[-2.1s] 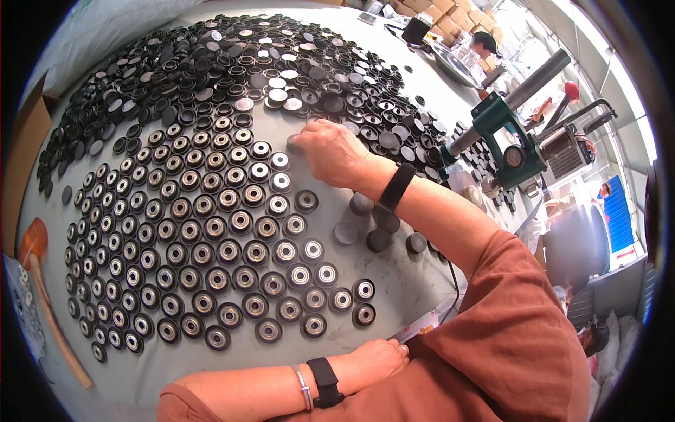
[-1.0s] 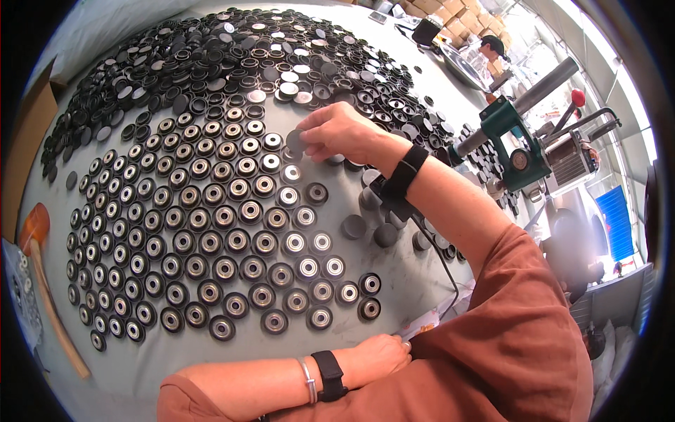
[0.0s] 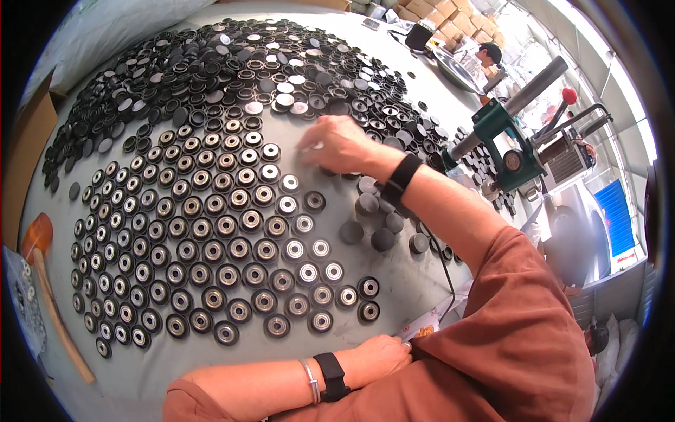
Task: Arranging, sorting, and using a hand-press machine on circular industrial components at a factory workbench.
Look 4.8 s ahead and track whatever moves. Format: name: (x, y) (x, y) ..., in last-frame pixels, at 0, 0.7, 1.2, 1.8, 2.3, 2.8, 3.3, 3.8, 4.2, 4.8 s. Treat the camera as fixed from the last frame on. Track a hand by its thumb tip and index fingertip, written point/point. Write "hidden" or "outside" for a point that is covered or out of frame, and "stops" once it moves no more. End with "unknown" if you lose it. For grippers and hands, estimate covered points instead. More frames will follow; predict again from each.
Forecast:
black wheel with metal bearing: (252, 138) (252, 138) (252, 138) (252, 138) (252, 138) (252, 138) (321, 145) (320, 145) hidden hidden
round black cap: hidden hidden hidden hidden (299, 90) (255, 133) (320, 142) (320, 142) hidden hidden
round black cap: hidden hidden hidden hidden hidden hidden hidden hidden (257, 141) (244, 153)
right hand: (308, 162)/(303, 149) (278, 147)/(273, 140) (288, 161)/(279, 155) (292, 150)/(289, 140) (302, 96)/(299, 89) (271, 151)/(255, 140) (333, 147)/(330, 145) (320, 112)/(326, 93) (260, 145)/(254, 131) (267, 182)/(260, 169)

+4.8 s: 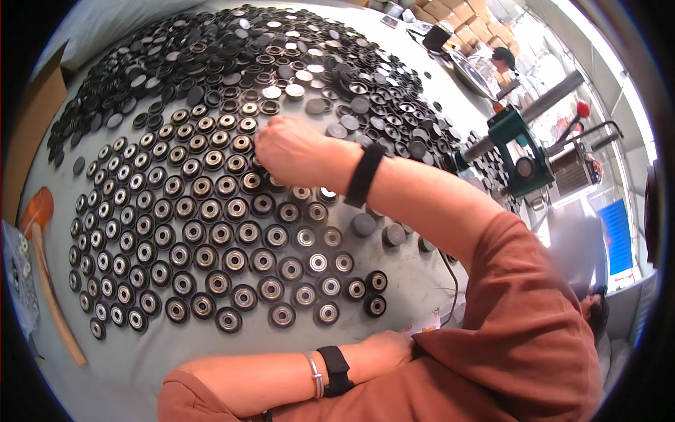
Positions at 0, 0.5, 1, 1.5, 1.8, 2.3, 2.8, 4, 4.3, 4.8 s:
black wheel with metal bearing: (286, 159) (286, 159) (286, 159) (286, 159) (284, 153) (299, 139) hidden hidden hidden hidden
round black cap: hidden hidden (324, 99) (287, 156) (282, 149) (298, 134) hidden hidden hidden hidden
black wheel with metal bearing: (306, 171) (306, 171) (306, 171) (306, 171) (306, 171) (306, 171) (306, 171) (308, 170) (327, 140) hidden
round black cap: hidden hidden hidden hidden hidden hidden hidden (307, 165) (326, 136) hidden
right hand: (280, 168)/(274, 155) (336, 98)/(342, 98) (323, 107)/(326, 93) (304, 161)/(294, 150) (303, 161)/(287, 151) (314, 151)/(313, 149) (357, 88)/(359, 86) (326, 184)/(319, 182) (336, 149)/(336, 146) (333, 95)/(336, 93)

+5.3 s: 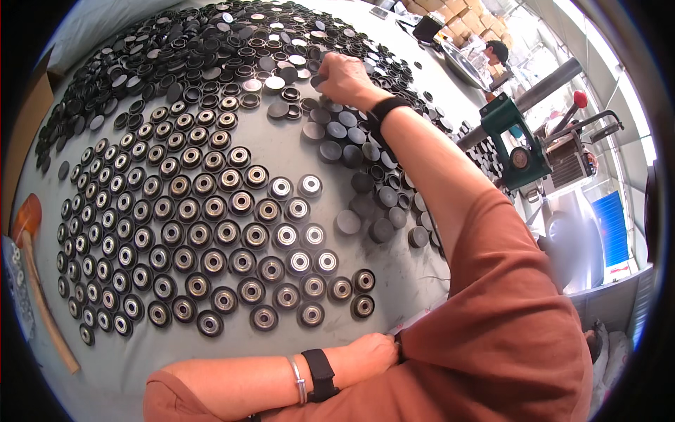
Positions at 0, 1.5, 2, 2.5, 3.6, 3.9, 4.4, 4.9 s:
black wheel with metal bearing: (297, 209) (297, 209) (297, 209) (297, 209) (297, 209) (312, 218) (302, 183) (303, 173)
round black cap: hidden hidden hidden hidden (298, 210) (310, 215) (301, 180) (302, 169)
left hand: (384, 363)/(385, 358) (387, 361)/(389, 360) (385, 362)/(380, 358) (391, 364)/(382, 364) (383, 362)/(377, 358) (397, 358)/(388, 357) (395, 346)/(383, 339) (397, 340)/(391, 334)
right hand: (321, 87)/(322, 76) (340, 88)/(350, 86) (301, 194)/(287, 181) (305, 213)/(285, 195) (317, 218)/(308, 205) (325, 242)/(309, 216) (323, 206)/(311, 184) (318, 202)/(308, 177)

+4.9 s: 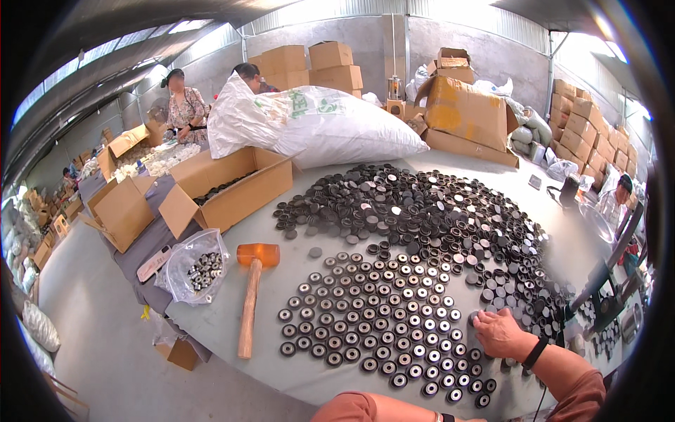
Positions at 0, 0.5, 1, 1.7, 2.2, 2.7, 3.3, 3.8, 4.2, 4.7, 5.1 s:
black wheel with metal bearing: (474, 350) (474, 350) (474, 350) (474, 350) (469, 350) (484, 325) (484, 325) (484, 325) hidden hidden hidden
round black cap: hidden hidden hidden (472, 350) (468, 348) (485, 323) (485, 323) (485, 323) hidden hidden hidden
black wheel with metal bearing: (452, 347) (452, 347) (452, 347) (452, 347) (452, 347) (452, 347) (452, 347) (469, 339) hidden hidden hidden
round black cap: hidden hidden hidden hidden hidden (528, 305) (455, 344) (472, 337) hidden hidden hidden
round black cap: hidden hidden hidden hidden hidden hidden hidden hidden hidden (495, 328) (514, 379)
right hand: (478, 338)/(477, 322) (489, 333)/(487, 320) (521, 293)/(530, 290) (479, 364)/(474, 353) (471, 367)/(473, 364) (524, 309)/(532, 298) (461, 364)/(457, 346) (475, 350)/(477, 349) (532, 280)/(536, 276) (501, 330)/(501, 324) (516, 372)/(512, 372)

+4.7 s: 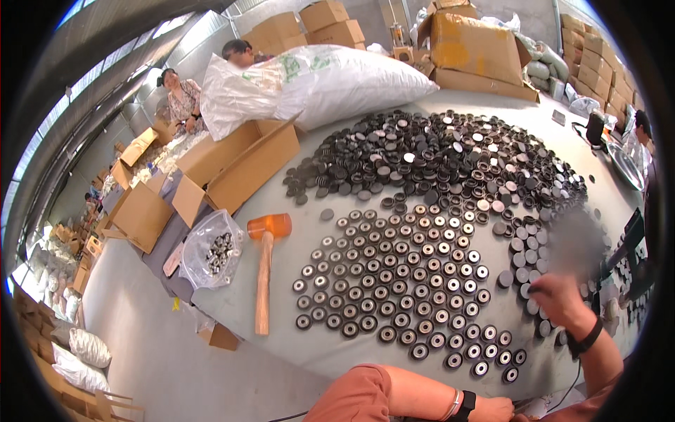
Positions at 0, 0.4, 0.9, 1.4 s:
round black cap: (534, 289) (548, 356) (525, 357) (518, 354)
right hand: (540, 292)/(540, 285) (551, 349)/(548, 347) (523, 368)/(532, 354) (517, 370)/(520, 356)

